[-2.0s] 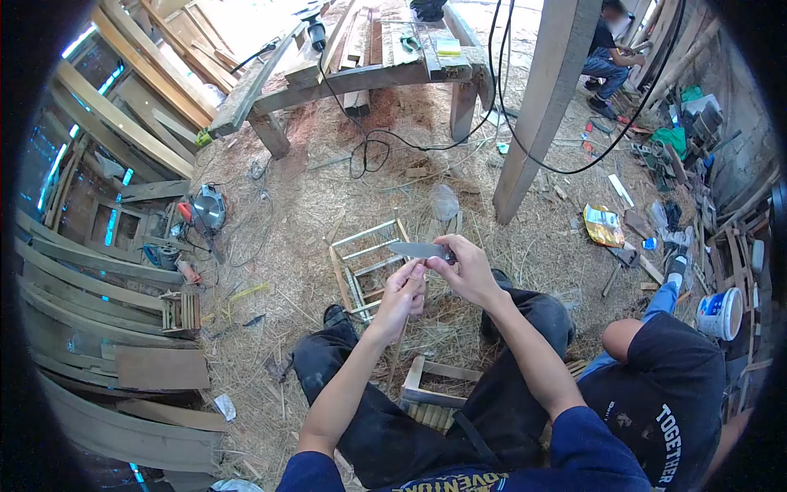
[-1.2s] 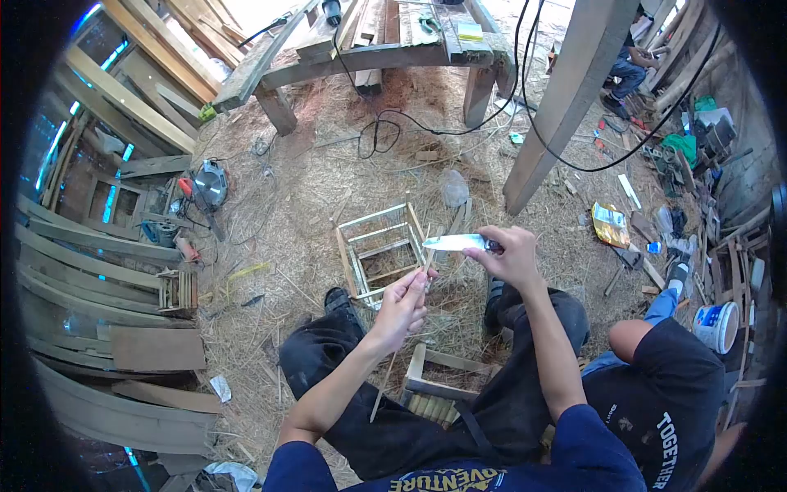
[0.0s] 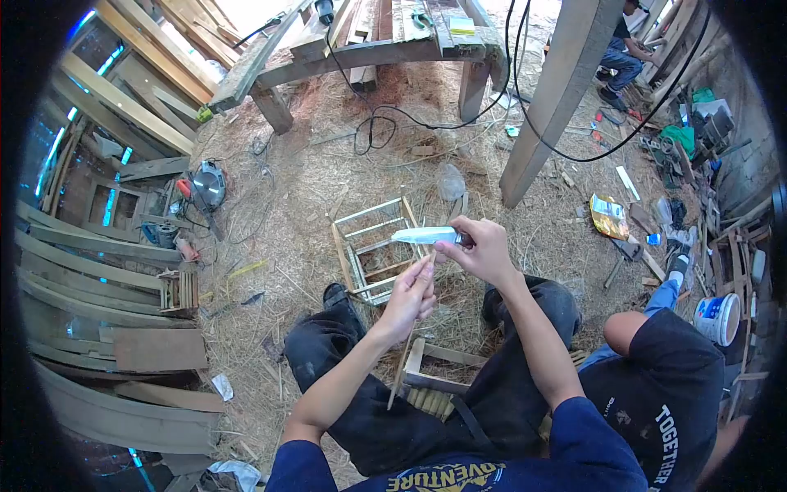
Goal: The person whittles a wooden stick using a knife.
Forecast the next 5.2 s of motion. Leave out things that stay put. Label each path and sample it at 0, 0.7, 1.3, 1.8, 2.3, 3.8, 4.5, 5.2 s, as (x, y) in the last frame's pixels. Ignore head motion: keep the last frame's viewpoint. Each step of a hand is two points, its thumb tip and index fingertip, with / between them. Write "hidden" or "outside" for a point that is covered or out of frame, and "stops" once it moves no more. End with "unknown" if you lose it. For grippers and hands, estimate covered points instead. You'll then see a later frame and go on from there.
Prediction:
knife with dark handle: (434, 235) (464, 220) (448, 239) (437, 248) (460, 219) (466, 231) (442, 239) (452, 240)
thin wooden stick: (413, 322) (398, 303) (416, 305) (415, 311) (420, 299) (417, 309) (414, 313) (426, 307)
left hand: (428, 264)/(443, 261) (407, 261)/(422, 258) (436, 252)/(442, 234) (435, 259)/(440, 239) (436, 272)/(442, 250) (434, 270)/(437, 248) (434, 263)/(439, 243) (447, 267)/(451, 249)
right hand: (439, 242)/(454, 229) (467, 232)/(476, 228) (452, 248)/(462, 228) (449, 247)/(463, 231) (466, 231)/(483, 215) (468, 240)/(487, 225) (445, 253)/(465, 237) (456, 254)/(475, 236)

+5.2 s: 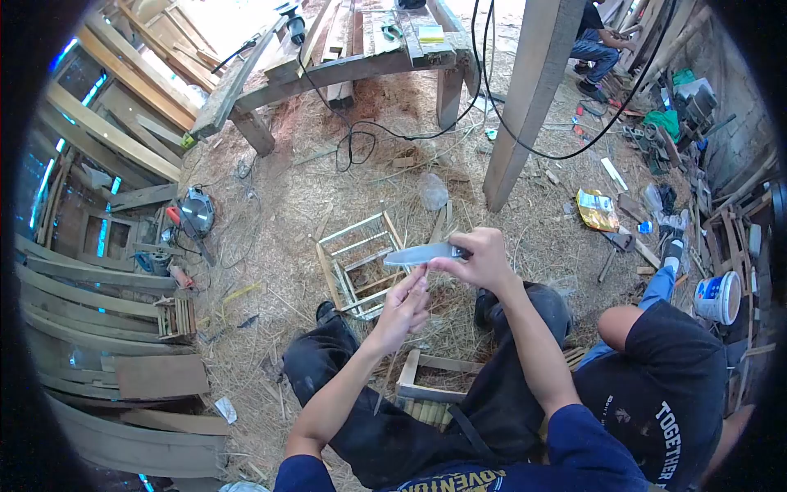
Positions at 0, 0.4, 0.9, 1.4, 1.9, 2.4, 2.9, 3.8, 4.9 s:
knife with dark handle: (427, 253) (450, 242) (429, 240) (474, 200) (418, 236) (432, 213) (463, 209) (441, 241) (408, 252)
thin wooden stick: (407, 322) (399, 317) (391, 316) (419, 322) (383, 312) (392, 304) (400, 292) (345, 228) (408, 161)
left hand: (423, 282)/(429, 262) (416, 283)/(421, 262) (408, 276)/(412, 253) (446, 306)/(455, 276) (397, 273)/(397, 249) (412, 273)/(414, 252) (419, 275)/(422, 258) (381, 248)/(369, 232) (403, 261)/(410, 257)
right hand: (432, 267)/(451, 247) (454, 253)/(476, 241) (433, 253)/(454, 242) (473, 211)/(486, 222) (426, 245)/(440, 248) (442, 219)/(438, 228) (449, 225)/(451, 229) (430, 263)/(437, 268) (417, 256)/(415, 242)

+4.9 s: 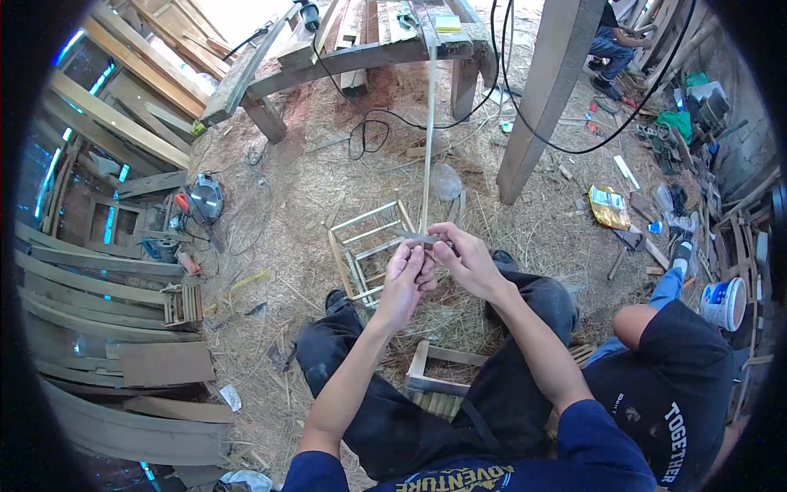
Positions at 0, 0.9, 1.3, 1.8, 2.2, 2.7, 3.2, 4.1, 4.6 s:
knife with dark handle: (427, 240) (428, 277) (425, 261) (438, 281) (440, 276) (435, 268) (426, 263) (427, 252) (468, 221)
thin wooden stick: (429, 148) (442, 174) (452, 153) (491, 167) (484, 166) (462, 154) (465, 153) (428, 165) (447, 213)
left hand: (421, 249)/(428, 246) (434, 278)/(437, 276) (432, 266)/(438, 256) (445, 281)/(450, 277) (440, 279)/(445, 274) (420, 277)/(428, 269) (428, 272)/(435, 261) (419, 261)/(427, 269) (422, 293)/(425, 302)
right hand: (436, 244)/(433, 231) (442, 278)/(444, 256) (434, 271)/(442, 252) (443, 293)/(456, 269) (439, 289)/(456, 267) (434, 280)/(453, 260) (429, 274)/(450, 252) (428, 263)/(447, 245) (467, 230)/(490, 223)

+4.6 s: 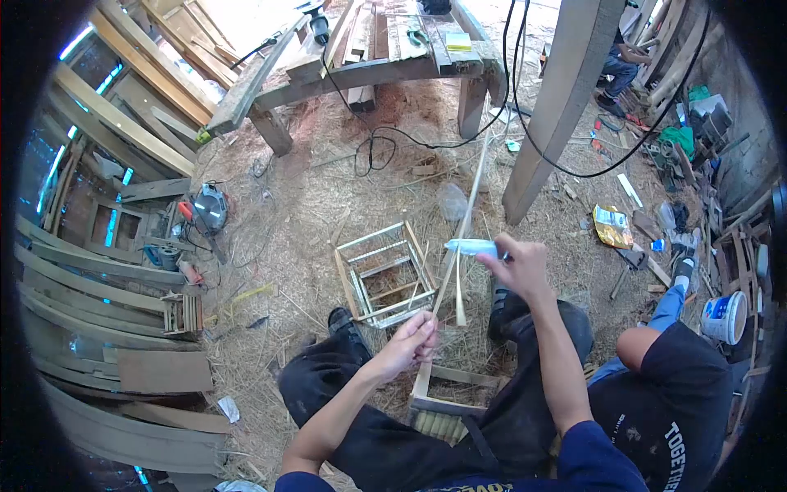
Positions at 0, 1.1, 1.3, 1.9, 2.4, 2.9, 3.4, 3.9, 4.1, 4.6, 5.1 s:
knife with dark handle: (478, 248) (455, 279) (437, 285) (462, 263) (449, 261) (460, 275) (462, 263) (464, 272) (481, 258) (458, 268) (489, 254)
thin wooden stick: (457, 240) (451, 258) (439, 260) (441, 282) (430, 275) (445, 294) (430, 295) (443, 303) (436, 310) (435, 304) (432, 311)
left hand: (432, 319)/(433, 328) (431, 307)/(441, 296) (432, 295)/(441, 286) (432, 311)/(441, 290) (428, 281)/(432, 263) (446, 299)/(453, 284) (434, 289)/(441, 274) (447, 295)/(451, 279) (445, 300)/(450, 284) (445, 290)/(451, 274) (444, 295)/(448, 278)
right hand: (478, 258)/(500, 250) (459, 291)/(477, 276) (440, 298)/(456, 279) (461, 275)/(485, 262) (447, 272)/(464, 259) (464, 285)/(486, 271) (459, 277)/(478, 264) (464, 284)/(487, 269) (482, 269)/(504, 259) (458, 283)/(475, 265) (488, 265)/(510, 256)

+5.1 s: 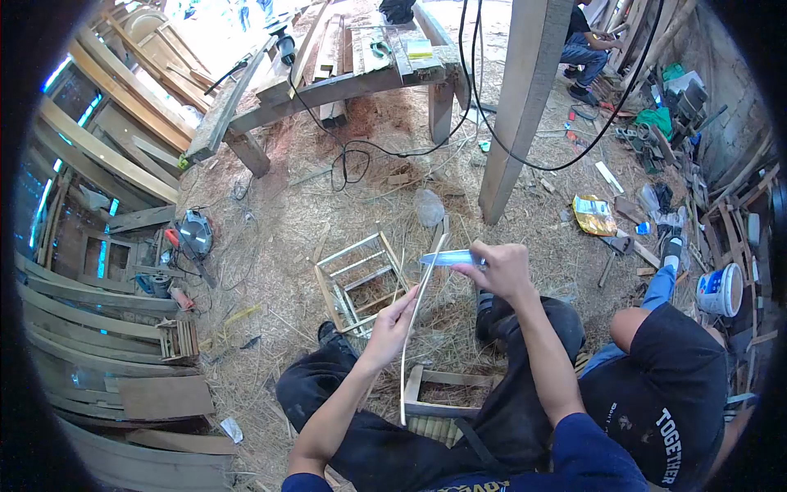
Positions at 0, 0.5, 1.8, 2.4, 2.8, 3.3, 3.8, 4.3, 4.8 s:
knife with dark handle: (455, 257) (434, 266) (425, 260) (399, 278) (405, 291) (414, 298) (444, 256) (414, 282) (411, 295)
thin wooden stick: (406, 317) (402, 320) (391, 329) (392, 323) (397, 323) (400, 338) (397, 348) (388, 337) (399, 336)
left hand: (415, 301)/(419, 284) (414, 285)/(418, 269) (404, 289)/(403, 267) (397, 284)/(402, 277) (406, 290)/(407, 269) (410, 301)/(415, 280) (412, 302)/(420, 292) (391, 302)/(395, 284) (409, 300)/(413, 280)
right hand: (455, 268)/(477, 258) (434, 279)/(452, 261) (423, 271)/(434, 262) (403, 289)/(418, 268) (408, 304)/(417, 279) (418, 310)/(427, 282) (445, 263)/(460, 249) (416, 293)/(428, 273) (413, 307)/(423, 281)

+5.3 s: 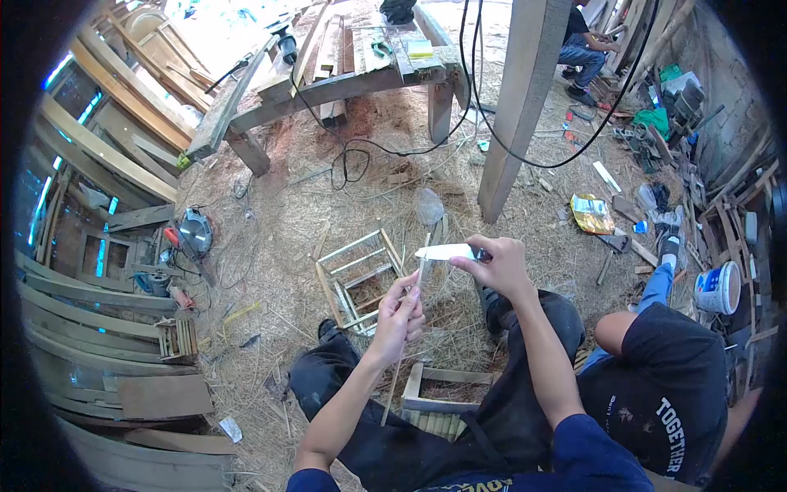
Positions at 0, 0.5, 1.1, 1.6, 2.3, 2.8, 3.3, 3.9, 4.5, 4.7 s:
knife with dark handle: (453, 252) (436, 275) (410, 290) (436, 261) (422, 285) (426, 288) (437, 269) (423, 285) (453, 251) (427, 284)
thin wooden stick: (405, 326) (415, 329) (403, 334) (398, 341) (403, 337) (403, 341) (403, 342) (405, 328) (396, 334) (396, 333)
left hand: (416, 291)/(420, 273) (426, 291)/(431, 278) (411, 294)/(414, 297) (409, 302)/(415, 292) (418, 301)/(422, 291) (420, 304)/(426, 296) (416, 299)/(422, 292) (421, 295)/(429, 300) (417, 296)/(421, 280) (419, 301)/(423, 284)
right hand: (453, 263)/(468, 247) (436, 287)/(448, 265) (413, 300)/(424, 279) (436, 274)/(454, 255) (429, 288)/(445, 270) (436, 297)/(453, 280) (436, 281)/(454, 267) (425, 297)/(435, 276) (453, 263)/(471, 249) (429, 294)/(448, 276)

